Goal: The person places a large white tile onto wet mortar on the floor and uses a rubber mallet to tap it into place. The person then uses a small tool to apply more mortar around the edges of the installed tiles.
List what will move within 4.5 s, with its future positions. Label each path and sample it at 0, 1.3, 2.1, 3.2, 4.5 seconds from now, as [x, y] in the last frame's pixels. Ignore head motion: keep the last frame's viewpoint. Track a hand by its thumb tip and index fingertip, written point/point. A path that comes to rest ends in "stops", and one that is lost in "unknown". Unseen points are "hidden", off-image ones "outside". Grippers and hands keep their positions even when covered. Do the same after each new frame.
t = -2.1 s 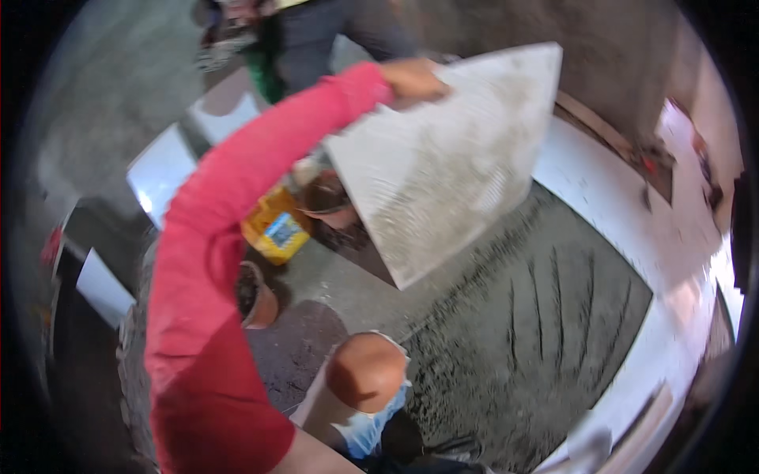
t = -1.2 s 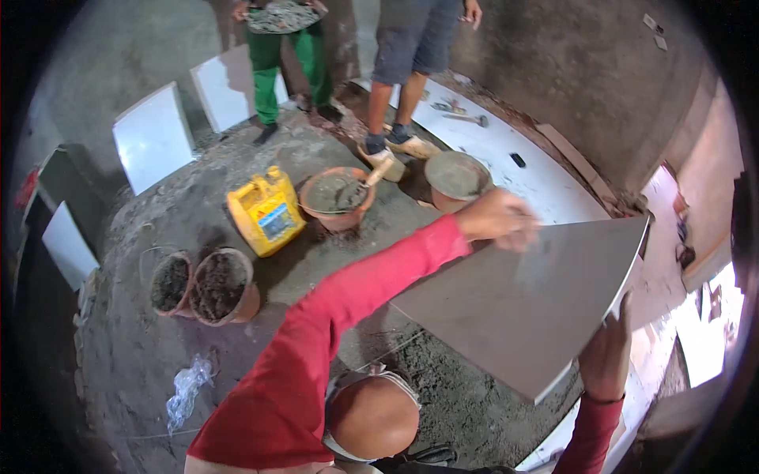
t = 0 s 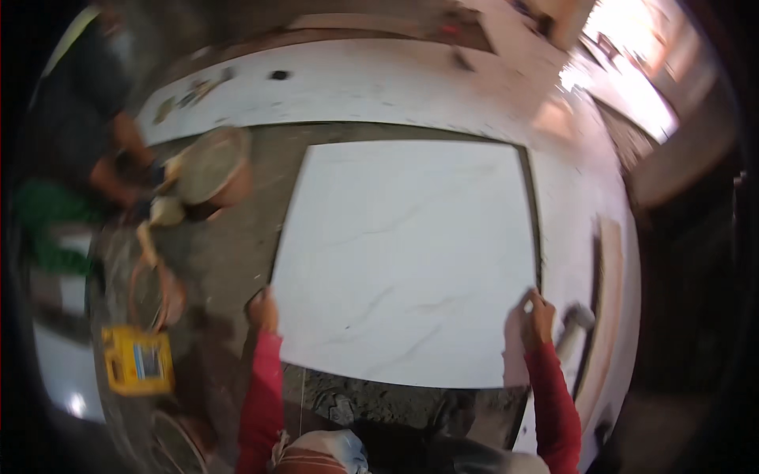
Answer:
large white marble-pattern tile: [403, 258] [431, 230] [433, 228] [440, 234] [435, 227]
left hand: [265, 286]/[265, 294] [294, 252]/[295, 259] [295, 248]/[295, 262] [301, 248]/[296, 265] [324, 258]/[319, 264]
right hand: [533, 288]/[524, 301] [543, 254]/[534, 269] [540, 257]/[538, 274] [521, 333]/[513, 345] [559, 359]/[561, 368]

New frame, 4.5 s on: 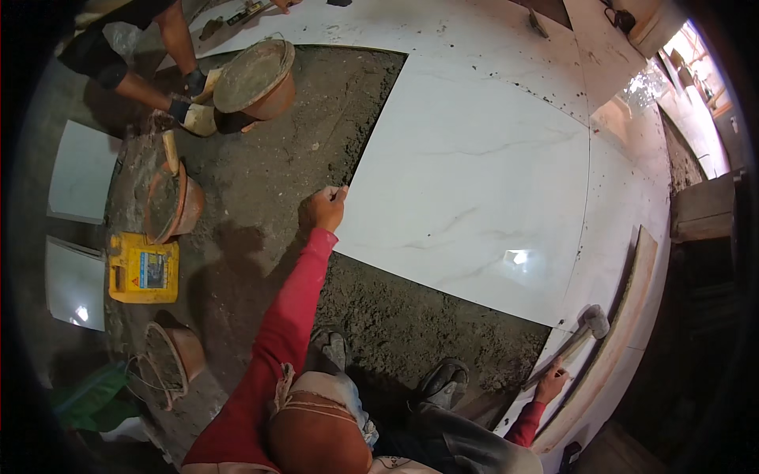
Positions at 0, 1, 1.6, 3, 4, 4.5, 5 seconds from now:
rubber mallet with wooden handle: [579, 340] [490, 138] [490, 175] [514, 252] [491, 275] [490, 315] [536, 272]
left hand: [348, 188]/[341, 194] [364, 185]/[351, 177] [363, 183]/[351, 178] [409, 232]/[401, 200] [413, 236]/[414, 206] [423, 244]/[425, 213] [418, 238]/[410, 207]
right hand: [558, 358]/[556, 368] [489, 198]/[493, 198] [475, 237]/[480, 244] [480, 310]/[489, 311] [473, 324]/[479, 323] [477, 349]/[484, 350] [497, 325]/[497, 324]

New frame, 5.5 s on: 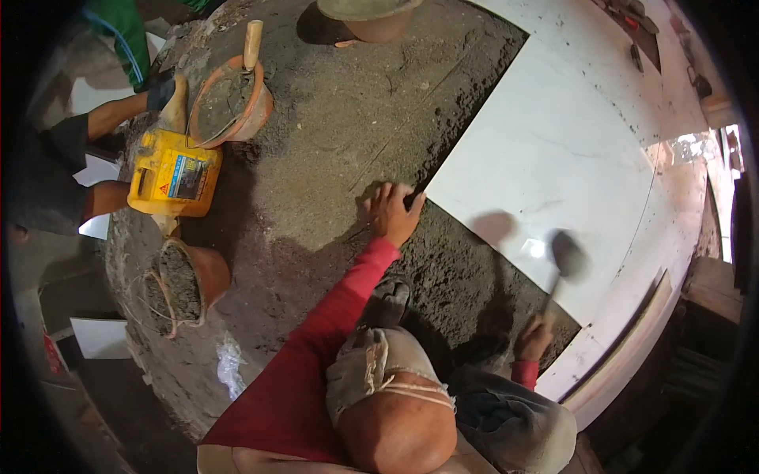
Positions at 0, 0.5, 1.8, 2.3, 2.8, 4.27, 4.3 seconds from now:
rubber mallet with wooden handle: [560, 275] [620, 278] [455, 275] [467, 279] stops
left hand: [413, 191]/[409, 187] [404, 191]/[398, 188] [453, 130]/[450, 133] [461, 129]/[456, 130] [465, 125]/[460, 125] [509, 62]/[509, 68] [508, 57]/[508, 63]
right hand: [540, 314]/[541, 313] [578, 311]/[566, 318] [487, 304]/[496, 299] [444, 176]/[449, 158] [438, 184]/[447, 147] [437, 182]/[434, 152] [435, 181]/[430, 152]

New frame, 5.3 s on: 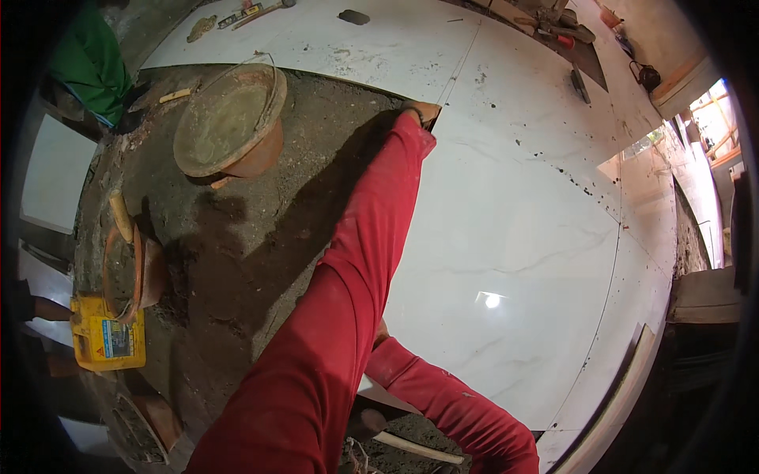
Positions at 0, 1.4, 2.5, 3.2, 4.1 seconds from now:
rubber mallet with wooden handle: [397, 441] [397, 441] [383, 436] [346, 187] [541, 316]
left hand: [432, 111]/[438, 112] [163, 116]/[164, 92] [360, 293]/[348, 274] [371, 298]/[366, 286] [374, 283]/[367, 275]
right hand: [341, 309]/[323, 285] [486, 452]/[491, 451] [411, 441]/[420, 433] [382, 197]/[387, 200] [523, 341]/[524, 342]

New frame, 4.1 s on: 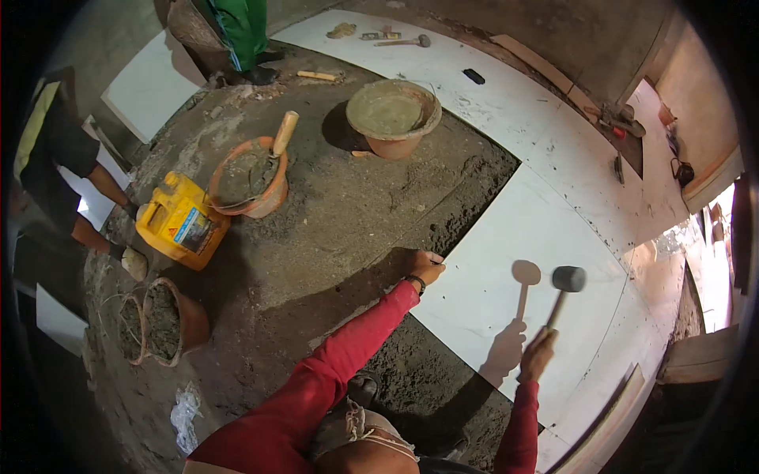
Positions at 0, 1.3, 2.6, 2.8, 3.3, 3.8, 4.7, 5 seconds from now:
rubber mallet with wooden handle: [561, 299] [581, 317] [584, 261] [592, 263] [575, 283] [598, 295] [526, 378] [526, 402]
left hand: [445, 266]/[439, 261] [489, 347]/[501, 310] [472, 372]/[498, 328] [469, 370]/[495, 327] [479, 373]/[505, 328] [465, 371]/[489, 329] [463, 362]/[496, 317] [467, 368]/[499, 322]
right hand: [543, 328]/[544, 333] [561, 351]/[559, 352] [562, 307]/[563, 312] [564, 302]/[561, 306] [548, 330]/[550, 335] [564, 348]/[557, 350] [514, 414]/[516, 418] [511, 430]/[514, 433]

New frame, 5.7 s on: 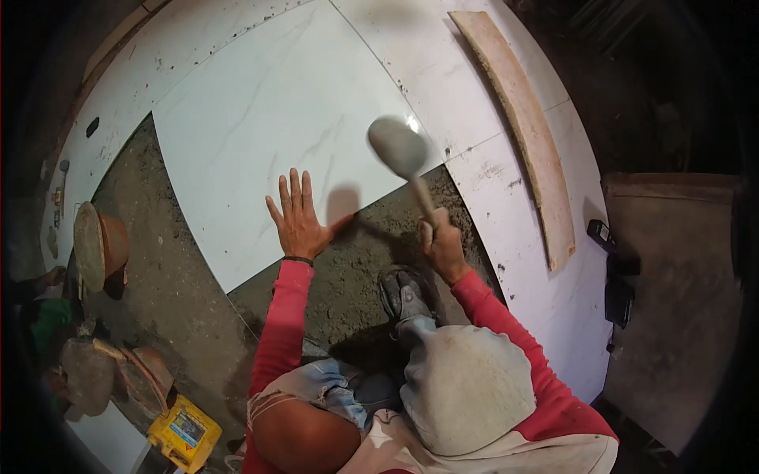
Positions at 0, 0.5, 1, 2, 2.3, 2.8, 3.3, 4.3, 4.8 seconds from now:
rubber mallet with wooden handle: [413, 173] [422, 138] [414, 160] [415, 163] [414, 160] [382, 152] [357, 80] [320, 90] [311, 145]
right hand: [421, 221]/[429, 221] [426, 210]/[435, 211] [427, 220]/[435, 221] [431, 220]/[440, 221] [429, 216]/[439, 218] [410, 208]/[417, 206] [373, 152]/[379, 150] [332, 156]/[342, 147] [353, 196]/[359, 189]

